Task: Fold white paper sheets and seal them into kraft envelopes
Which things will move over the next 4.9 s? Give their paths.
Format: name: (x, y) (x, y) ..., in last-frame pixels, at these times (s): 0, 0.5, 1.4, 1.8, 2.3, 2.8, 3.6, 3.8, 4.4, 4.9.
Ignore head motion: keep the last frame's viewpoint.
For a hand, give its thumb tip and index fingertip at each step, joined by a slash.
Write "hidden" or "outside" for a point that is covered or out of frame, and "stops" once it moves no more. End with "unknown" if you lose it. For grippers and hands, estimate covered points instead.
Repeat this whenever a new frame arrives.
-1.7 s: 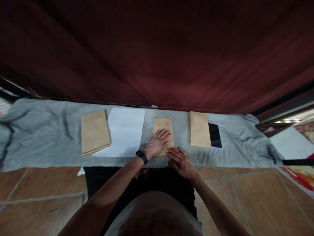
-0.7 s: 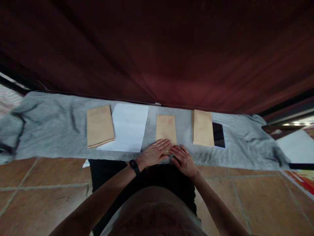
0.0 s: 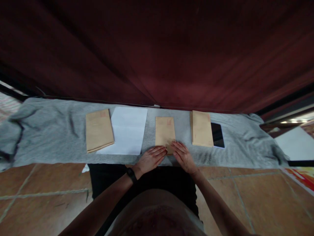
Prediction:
left hand: (164, 159)/(168, 153) (163, 157)/(167, 153) (163, 159)/(167, 154) (163, 159)/(167, 155) (163, 160)/(167, 154) (167, 149)/(170, 143) (168, 147)/(172, 141) (167, 151)/(171, 144) (161, 158)/(164, 154) (160, 153)/(161, 154)
right hand: (174, 154)/(169, 146) (172, 158)/(167, 150) (172, 157)/(168, 153) (171, 154)/(166, 147) (170, 160)/(166, 153) (170, 159)/(166, 153) (171, 158)/(166, 153) (171, 158)/(166, 153) (171, 156)/(167, 153) (172, 153)/(169, 151)

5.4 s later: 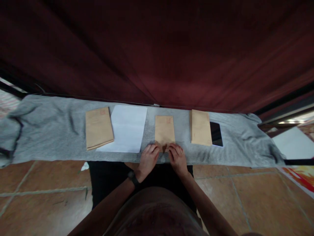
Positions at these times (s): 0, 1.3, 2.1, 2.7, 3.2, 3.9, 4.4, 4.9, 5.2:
kraft envelope: (165, 132) (165, 133) (165, 133) (168, 126) (169, 132) (165, 134) stops
left hand: (158, 152)/(162, 151) (157, 158)/(160, 151) (159, 151)/(156, 140) (170, 145)/(168, 138) (165, 149)/(165, 146) (155, 142)/(156, 140) (168, 129)/(169, 123) (169, 143)/(173, 135) (168, 152)/(173, 143)
right hand: (169, 153)/(165, 148) (162, 163)/(162, 151) (170, 158)/(169, 149) (176, 148)/(173, 146) (171, 151)/(168, 154) (172, 159)/(167, 150) (172, 159)/(167, 150) (172, 159)/(167, 151) (176, 153)/(172, 145)

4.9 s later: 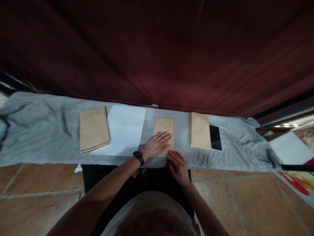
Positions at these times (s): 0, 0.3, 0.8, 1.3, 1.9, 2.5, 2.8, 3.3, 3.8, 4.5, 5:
left hand: (168, 147)/(172, 138) (167, 156)/(172, 147) (166, 169)/(171, 154) (166, 169)/(172, 155) (165, 170)/(170, 156) (164, 153)/(167, 143) (165, 138)/(166, 129) (163, 159)/(168, 148) (162, 163)/(167, 152) stops
right hand: (171, 163)/(166, 155) (175, 157)/(171, 149) (165, 138)/(162, 129) (166, 140)/(164, 130) (168, 153)/(165, 142) (169, 168)/(165, 156) (170, 167)/(165, 157) (171, 159)/(166, 151) (168, 135)/(168, 127) (168, 157)/(166, 147) (174, 154)/(173, 149)

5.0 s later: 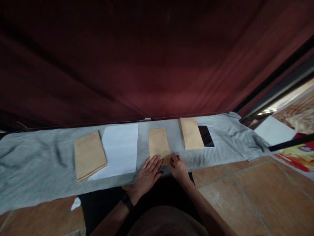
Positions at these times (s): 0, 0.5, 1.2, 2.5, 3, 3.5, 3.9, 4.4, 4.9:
left hand: (161, 174)/(163, 161) (161, 174)/(165, 163) (159, 163)/(162, 159) (166, 149)/(168, 141) (167, 160)/(170, 152) (168, 153)/(168, 144) (167, 152)/(168, 143) (164, 177)/(167, 163) (162, 174)/(164, 161)

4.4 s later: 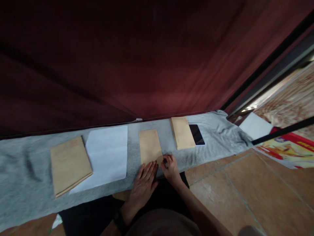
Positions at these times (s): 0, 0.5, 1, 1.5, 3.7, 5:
kraft envelope: (151, 147) (151, 146) (182, 129) (184, 133) (176, 135) (176, 135)
stack of kraft envelopes: (183, 132) (183, 132) (183, 132) (183, 132) (175, 135) (175, 136)
left hand: (156, 180)/(159, 166) (154, 177)/(155, 164) (154, 178)/(155, 165) (154, 178)/(154, 165) (171, 146)/(170, 144) (175, 142)/(168, 131)
right hand: (162, 162)/(162, 158) (161, 161)/(159, 162) (192, 143)/(193, 144) (193, 143)/(195, 144) (187, 145)/(185, 144) (180, 126)/(178, 126)

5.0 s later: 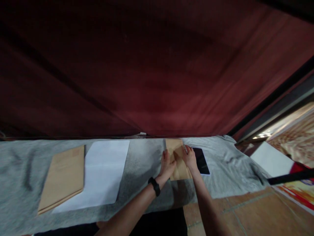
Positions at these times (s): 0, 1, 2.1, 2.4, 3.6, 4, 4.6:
white paper sheet: (101, 174) (101, 174) (102, 173) (99, 174) (151, 177) (147, 168) (146, 172)
left hand: (176, 167)/(170, 152) (177, 181)/(177, 165) (108, 206)/(110, 194) (101, 201)/(107, 193) (125, 170)/(132, 162) (118, 172)/(126, 161) (127, 181)/(129, 171)
right hand: (183, 149)/(181, 147) (176, 141)/(175, 139) (145, 174)/(145, 169) (157, 173)/(159, 167) (163, 174)/(163, 169) (160, 170)/(159, 167) (160, 171)/(162, 161)

